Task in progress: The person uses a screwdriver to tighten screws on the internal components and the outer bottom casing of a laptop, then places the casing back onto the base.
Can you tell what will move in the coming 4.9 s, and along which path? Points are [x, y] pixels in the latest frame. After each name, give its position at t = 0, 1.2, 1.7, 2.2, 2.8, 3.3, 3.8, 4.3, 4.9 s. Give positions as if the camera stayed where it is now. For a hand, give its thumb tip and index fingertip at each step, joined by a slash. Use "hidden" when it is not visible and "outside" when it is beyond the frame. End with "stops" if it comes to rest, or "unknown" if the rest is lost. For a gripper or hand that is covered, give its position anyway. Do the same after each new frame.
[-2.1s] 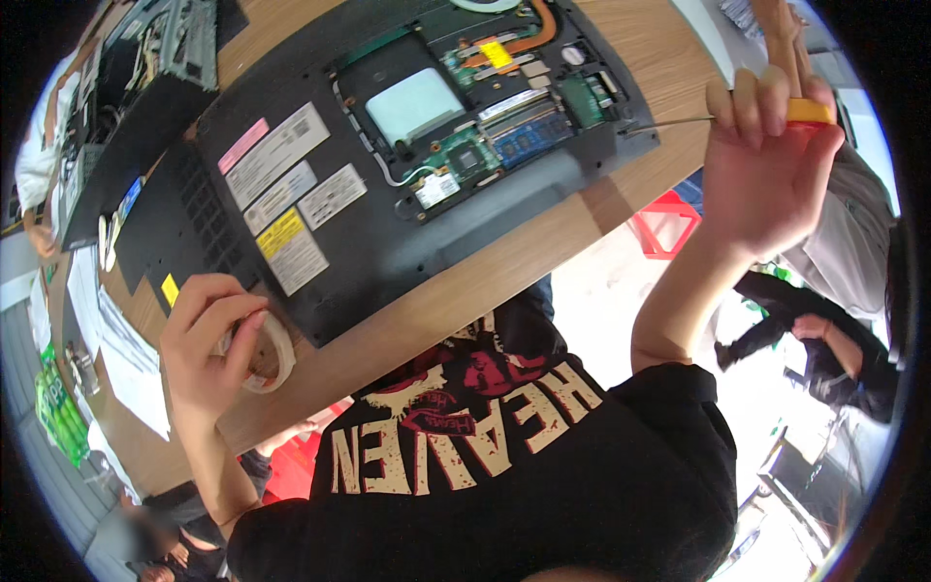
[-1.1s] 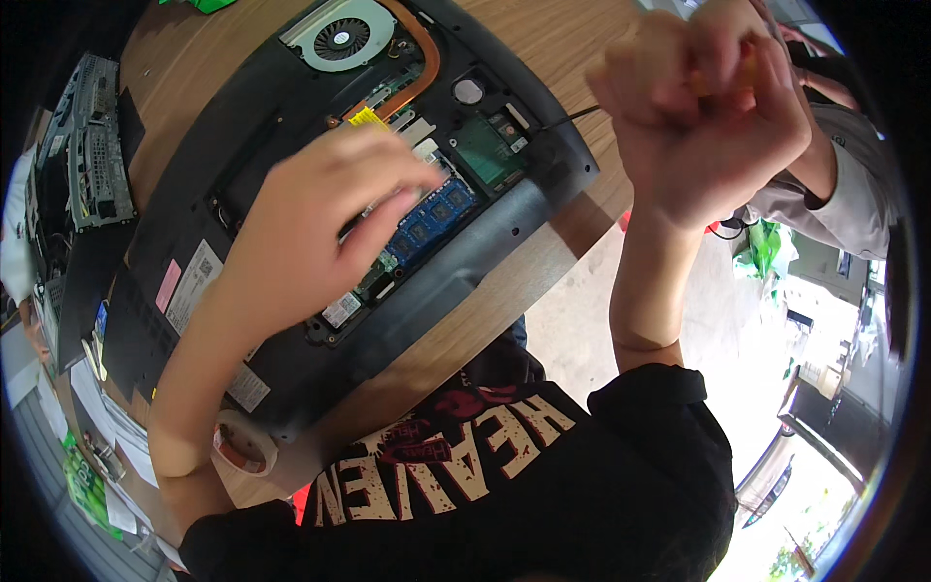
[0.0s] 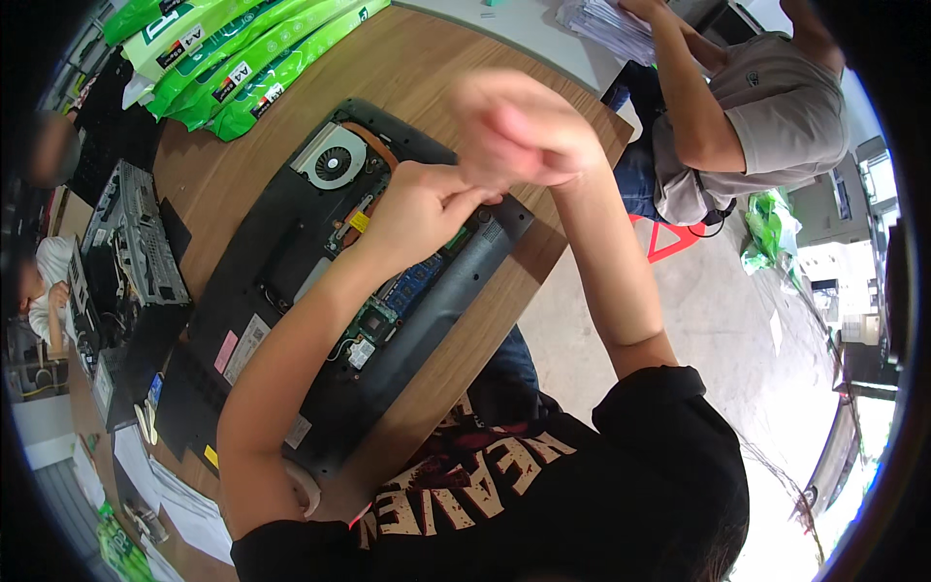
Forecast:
yellow and red screwdriver: [502, 138] [490, 133] [491, 151] [470, 152] [475, 145] [507, 130] [496, 139] [545, 125] [750, 248]
left hand: [486, 192]/[493, 184] [493, 184]/[482, 174] [493, 190]/[486, 181] [490, 194]/[478, 183] [490, 193]/[471, 185] [488, 194]/[482, 180] [471, 198]/[468, 185] [478, 195]/[475, 185] [490, 197]/[473, 193]
right hand: [507, 100]/[519, 142] [490, 104]/[487, 66] [507, 114]/[480, 89] [417, 150]/[430, 105] [464, 148]/[467, 81] [494, 145]/[457, 81] [493, 143]/[475, 90] [549, 117]/[551, 61] [742, 234]/[762, 220]

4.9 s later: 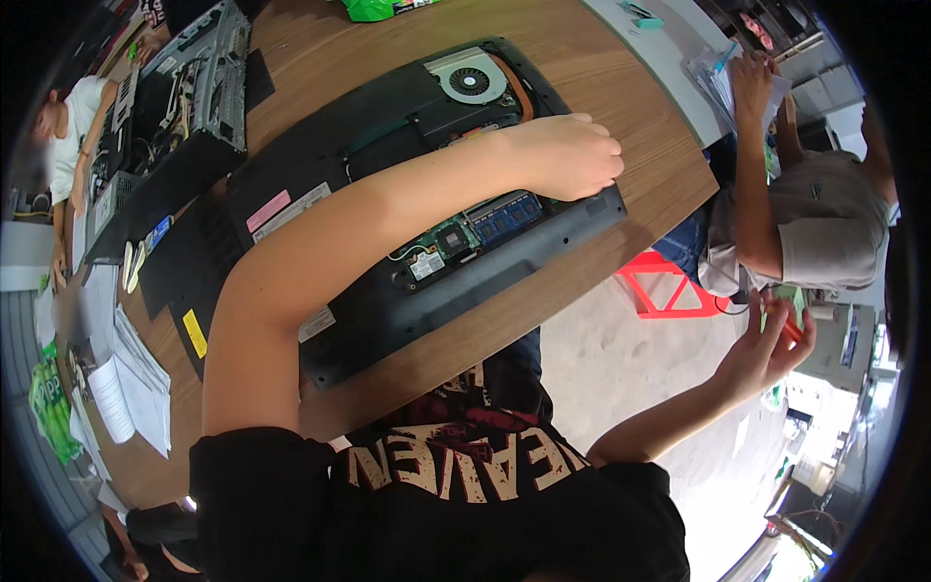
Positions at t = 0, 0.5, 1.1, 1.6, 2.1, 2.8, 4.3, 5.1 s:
yellow and red screwdriver: [786, 326] [704, 248] [695, 241] [678, 267] [677, 278] [647, 318] [606, 208] [603, 161]
black laptop bottom cover with yellow sticker: [189, 274] [189, 274] [189, 274] [203, 288] [127, 342] [479, 171] [463, 171] [476, 174]
left hand: [603, 182]/[589, 171] [201, 344]/[192, 335] [200, 365]/[189, 354] [172, 340]/[175, 325] [120, 387]/[114, 357] [418, 111]/[432, 102] [398, 306]/[415, 248] [476, 156]/[462, 93]
right hand: [785, 311]/[802, 309] [733, 247]/[750, 233] [722, 239]/[739, 217] [716, 260]/[740, 237] [714, 267]/[721, 238] [664, 298]/[671, 274] [576, 187]/[583, 157] [571, 152]/[574, 131]

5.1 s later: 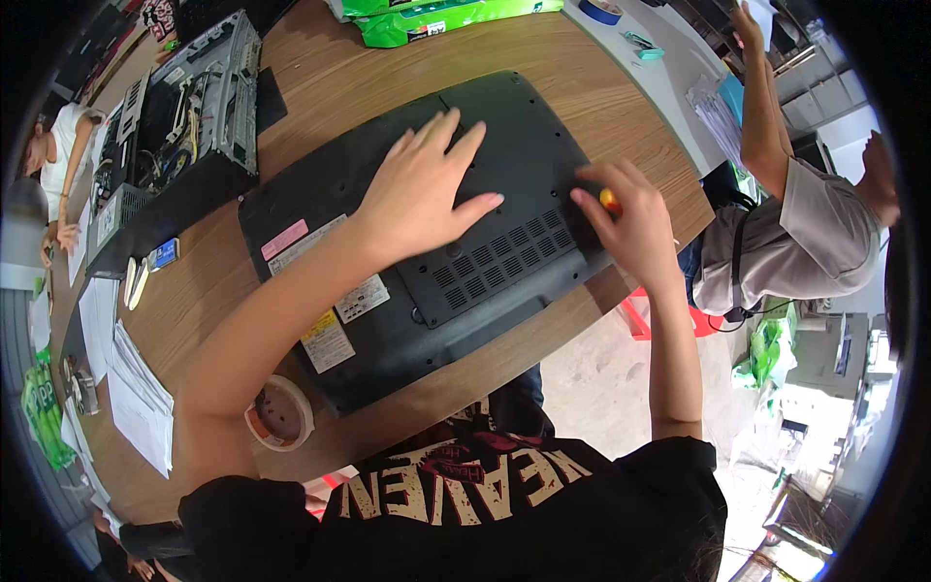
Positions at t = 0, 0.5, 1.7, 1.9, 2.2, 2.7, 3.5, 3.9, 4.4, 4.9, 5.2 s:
yellow and red screwdriver: [610, 201] [571, 123] [546, 90] [563, 108] [631, 188] [629, 195] [612, 187] [604, 188] [600, 194] [614, 184] [613, 191]
black laptop bottom cover with yellow sticker: [487, 211] [494, 212] [489, 189] [497, 164] [479, 186] [495, 211] [481, 202] stops
left hand: [491, 196]/[478, 133] [504, 192]/[477, 111] [505, 196]/[479, 116] [479, 210]/[463, 146] [381, 281]/[359, 234] [395, 289]/[374, 272] [387, 273]/[368, 270] [389, 273]/[373, 270] [389, 259]/[358, 254] [434, 272]/[407, 208] [454, 293]/[427, 208]
right hand: [580, 192]/[583, 171] [534, 139]/[523, 106] [516, 104]/[514, 76] [532, 126]/[531, 99] [595, 203]/[587, 173] [592, 196]/[593, 182] [580, 188]/[567, 159] [578, 191]/[563, 154] [562, 201]/[555, 152] [595, 218]/[556, 140] [593, 221]/[555, 144]

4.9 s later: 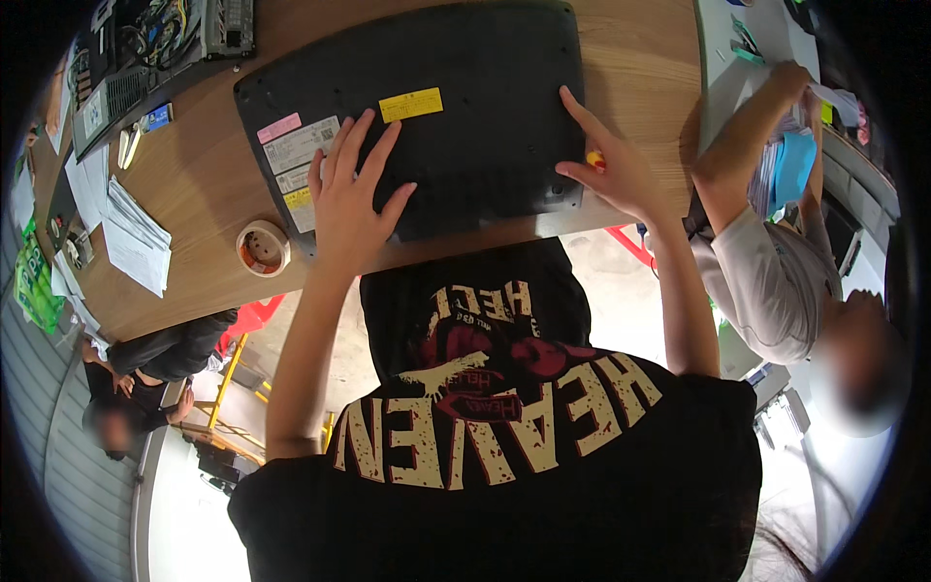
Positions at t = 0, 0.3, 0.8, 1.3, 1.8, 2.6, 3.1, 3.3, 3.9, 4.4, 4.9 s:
yellow and red screwdriver: [596, 160] [594, 161] [591, 157] [578, 162] [587, 147] [531, 202] [512, 221] [506, 227] [501, 267] [488, 262] [451, 284]
left hand: [403, 178]/[393, 123] [416, 192]/[412, 121] [415, 184]/[415, 116] [418, 191]/[412, 118] [362, 163]/[367, 118] [402, 271]/[409, 254] [335, 250]/[335, 241] [330, 229]/[326, 218] [341, 263]/[338, 258] [334, 301]/[336, 295] [261, 264]/[254, 261]
right hand: [564, 172]/[569, 92] [562, 171]/[567, 93] [553, 163]/[560, 88] [528, 183]/[560, 89] [552, 156]/[578, 84] [518, 243]/[525, 233] [496, 227]/[497, 220] [492, 229]/[496, 223] [486, 269]/[488, 263] [479, 263]/[480, 254] [442, 292]/[445, 273]

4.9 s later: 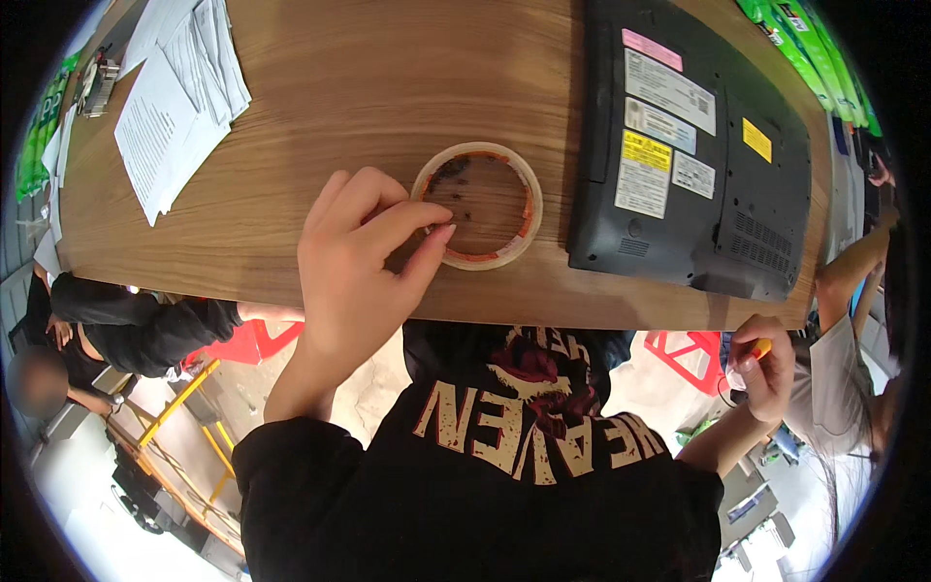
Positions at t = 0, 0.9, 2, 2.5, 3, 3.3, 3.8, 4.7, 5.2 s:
yellow and red screwdriver: [756, 351] [760, 386] [746, 339] [747, 340] [747, 340] [747, 340] [747, 339] [821, 363] [820, 315]
left hand: [433, 235]/[435, 218] [485, 193]/[490, 187] [701, 237]/[732, 222] [701, 241]/[734, 233] [699, 238]/[732, 234] [699, 242]/[729, 239] [697, 240]/[730, 234] [687, 251]/[719, 243] [690, 252]/[720, 249]
right hand: [740, 362]/[739, 339] [754, 393]/[751, 372] [744, 341]/[734, 330] [745, 341]/[734, 330] [744, 342]/[735, 329] [743, 343]/[735, 331] [745, 342]/[735, 329] [856, 393]/[849, 338] [861, 339]/[848, 303]

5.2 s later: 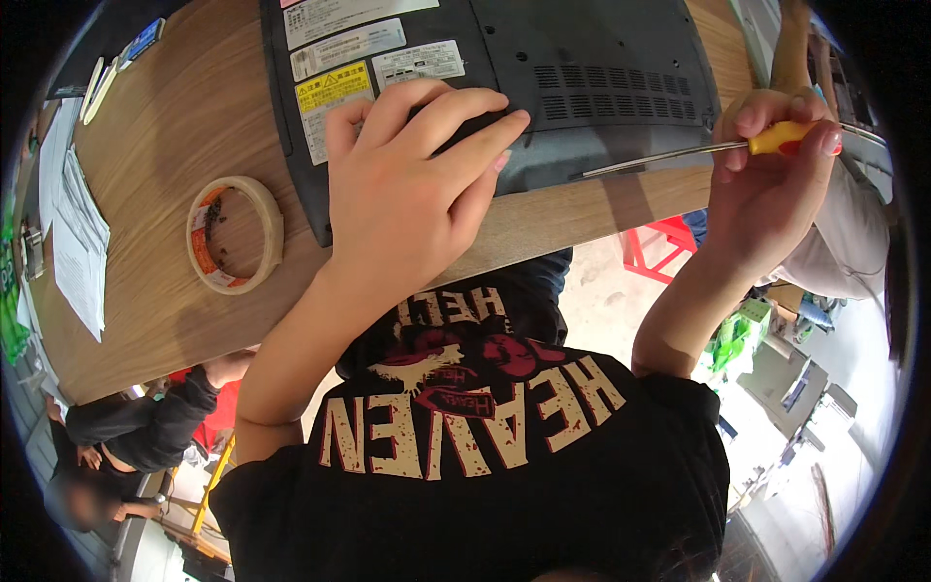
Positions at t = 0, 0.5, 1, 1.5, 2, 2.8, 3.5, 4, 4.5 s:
yellow and red screwdriver: [749, 143] [626, 113] [569, 121] [573, 146] [568, 149] [616, 96] [732, 155] [690, 135] [692, 136]
small dark screw: [525, 137] [525, 137] [513, 111] [515, 114] hidden hidden [518, 125] stops
left hand: [478, 154]/[516, 126] [464, 149]/[496, 119] [464, 143]/[495, 116] [459, 143]/[487, 116] [491, 173]/[484, 151] [459, 154]/[462, 137] [472, 169]/[504, 145] stops
right hand: [842, 152]/[788, 102] [591, 101]/[593, 83] [539, 125]/[538, 103] [556, 142]/[542, 115] [567, 136]/[541, 115] [563, 128]/[571, 98] [805, 133]/[744, 137] [738, 109]/[703, 120] [752, 110]/[707, 115]

